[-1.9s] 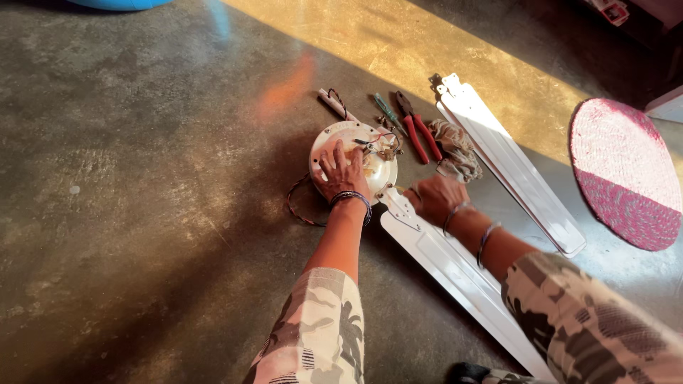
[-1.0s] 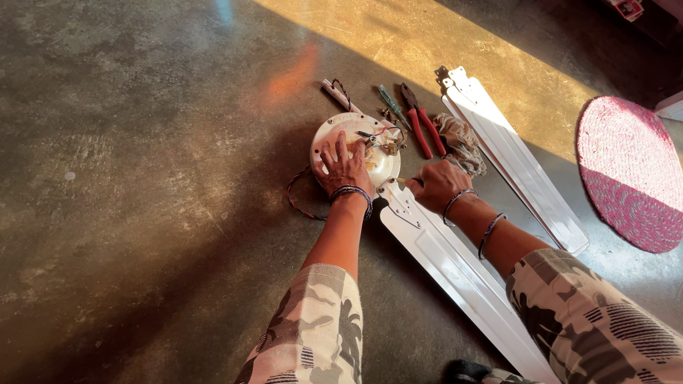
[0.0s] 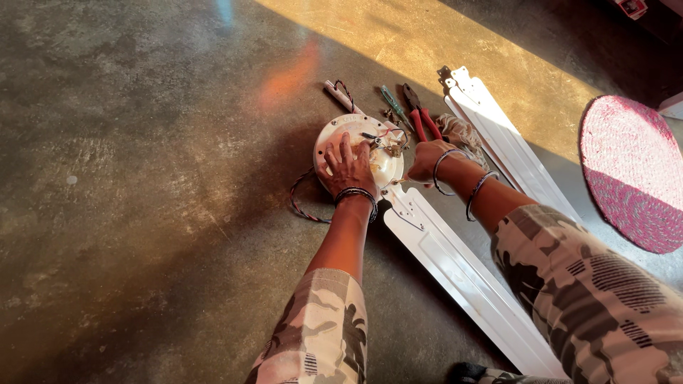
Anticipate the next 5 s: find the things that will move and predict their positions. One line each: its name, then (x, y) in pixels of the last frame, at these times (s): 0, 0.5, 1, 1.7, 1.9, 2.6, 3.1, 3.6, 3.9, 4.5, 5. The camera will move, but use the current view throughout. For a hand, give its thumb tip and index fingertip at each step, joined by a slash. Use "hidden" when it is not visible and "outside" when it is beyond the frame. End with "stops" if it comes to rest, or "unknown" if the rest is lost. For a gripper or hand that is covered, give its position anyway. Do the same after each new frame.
black-handled screwdriver: (412, 175) hidden hidden hidden hidden (415, 194) (426, 192) (420, 187) (417, 185) (412, 181) hidden
left hand: (368, 186)/(366, 144) (371, 182)/(370, 145) (371, 186)/(369, 147) (373, 188)/(369, 148) (372, 187)/(370, 147) (362, 174)/(364, 144) (366, 187)/(361, 142) (360, 173)/(363, 143) (361, 169)/(365, 143) (367, 191)/(366, 147) (365, 187)/(366, 149)
right hand: (411, 179)/(427, 185) (410, 180)/(424, 170) (407, 175)/(417, 163) (413, 173)/(417, 166) (414, 176)/(417, 166) (408, 195)/(423, 202) (419, 194)/(424, 196) (410, 191)/(422, 196) (398, 184)/(418, 186) (411, 183)/(428, 179) (410, 184)/(423, 178)

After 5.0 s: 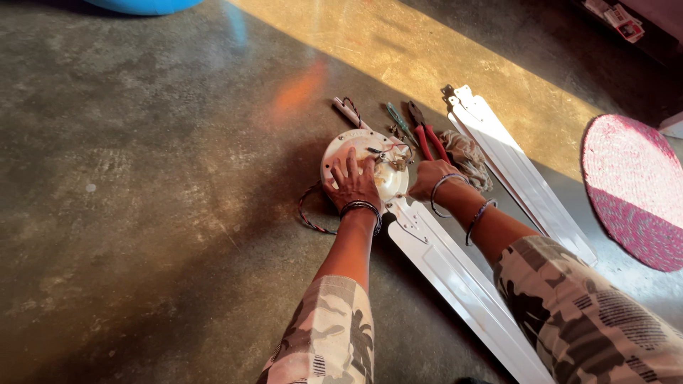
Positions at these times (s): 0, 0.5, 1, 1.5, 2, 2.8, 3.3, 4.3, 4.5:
black-handled screwdriver: hidden hidden hidden hidden hidden hidden (412, 161) (423, 156) (425, 155)
left hand: (370, 195)/(372, 158) (371, 191)/(373, 157) (370, 192)/(372, 158) (371, 199)/(372, 162) (371, 194)/(372, 160) (405, 187)/(416, 151) (402, 170)/(414, 156) (405, 173)/(410, 150) (411, 173)/(408, 152)
right hand: (414, 193)/(427, 187) (412, 195)/(422, 182) (414, 191)/(425, 184) (415, 191)/(426, 186) (419, 188)/(431, 184) (421, 180)/(421, 174) (413, 168)/(423, 157) (413, 166)/(419, 151) (414, 165)/(419, 144)

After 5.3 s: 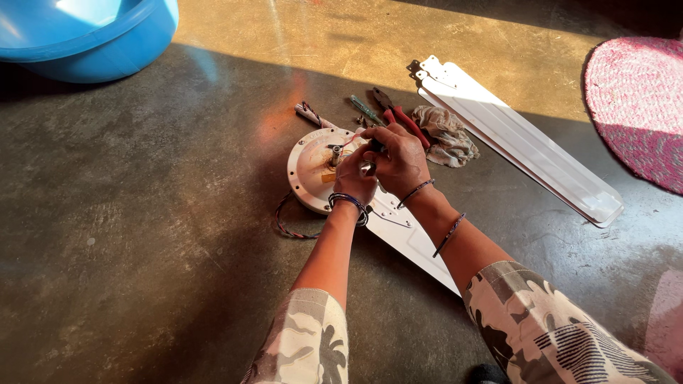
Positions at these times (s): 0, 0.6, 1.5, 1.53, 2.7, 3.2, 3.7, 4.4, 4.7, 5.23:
black-handled screwdriver: (375, 146) (378, 150) (382, 150) (383, 148) (382, 152) (383, 147) (383, 156) (378, 160) (381, 158) (384, 148)
right hand: (368, 158)/(364, 135) (366, 150)/(363, 134) (368, 145)/(369, 133) (369, 147)/(372, 132) (368, 149)/(366, 132) (380, 147)/(373, 134) (363, 152)/(359, 138) (380, 152)/(369, 140) (384, 151)/(369, 126) (377, 150)/(375, 130)

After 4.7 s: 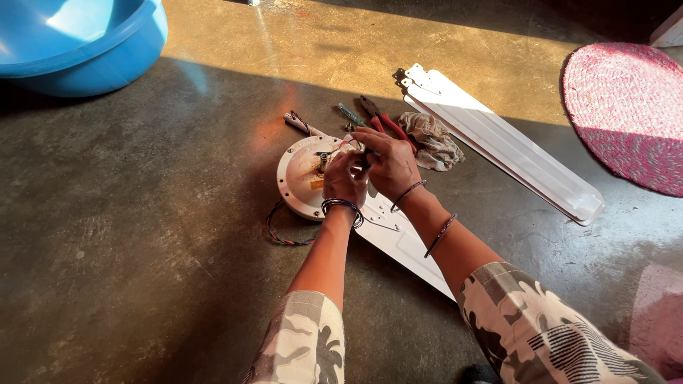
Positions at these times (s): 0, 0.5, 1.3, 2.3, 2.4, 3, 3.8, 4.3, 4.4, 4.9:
black-handled screwdriver: (366, 160) (368, 151) (364, 161) (368, 151) (369, 153) (370, 159) (418, 202) (431, 212) stops
white fan blade: (426, 262) (426, 262) (426, 262) (426, 262) (426, 262) (426, 262) (426, 262) (477, 257) (474, 255) (454, 243)
left hand: (368, 169)/(367, 157) (370, 169)/(360, 160) (366, 172)/(361, 160) (368, 170)/(366, 156) (366, 168)/(362, 159) (367, 176)/(366, 161) (348, 187)/(355, 173) (333, 201)/(336, 180) stops
right hand: (370, 154)/(354, 129) (363, 153)/(360, 133) (355, 158)/(352, 135) (369, 149)/(360, 129) (372, 152)/(356, 134) (378, 148)/(361, 136) (447, 201)/(441, 192) (364, 185)/(373, 184) (355, 189)/(370, 187) (364, 187)/(368, 184)

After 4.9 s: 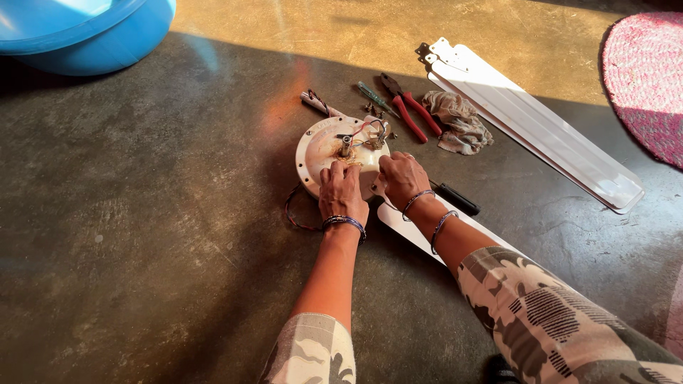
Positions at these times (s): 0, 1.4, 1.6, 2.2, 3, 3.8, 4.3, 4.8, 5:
white fan blade: (483, 241) (487, 244) (487, 245) (441, 249) outside stops
small metal screw: (381, 177) (379, 177) (378, 178) (381, 175) outside hidden hidden hidden hidden
left hand: (351, 193)/(357, 171) (349, 194)/(354, 170) (349, 194)/(354, 172) (349, 196)/(356, 173) outside unknown
right hand: (383, 174)/(387, 171) (378, 176)/(383, 173) (380, 180)/(381, 177) (381, 175)/(386, 173) outside unknown

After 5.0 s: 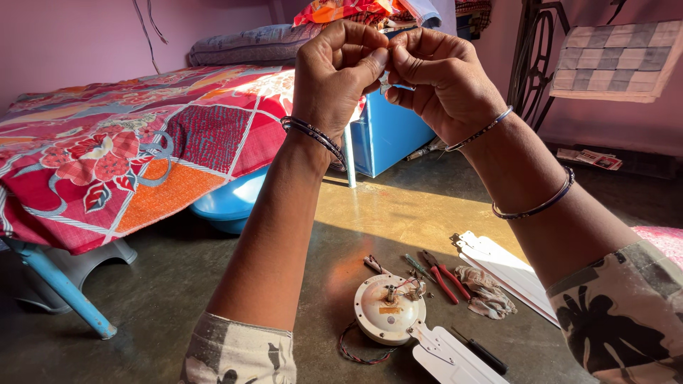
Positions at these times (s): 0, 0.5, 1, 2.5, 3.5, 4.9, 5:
small metal screw: (388, 45) (394, 81) (391, 112) (390, 141) (404, 198) hidden hidden
left hand: (385, 51)/(384, 43) (391, 85)/(387, 80) (388, 115)/(386, 108) (389, 142)/(387, 136) (397, 210)/(399, 202) (411, 271)/(412, 265) (412, 275)/(414, 269)
right hand: (396, 50)/(393, 52) (403, 83)/(400, 81) (401, 110)/(398, 107) (398, 140)/(395, 135) (409, 198)/(411, 199) (456, 308)/(456, 305) (467, 330)/(468, 329)

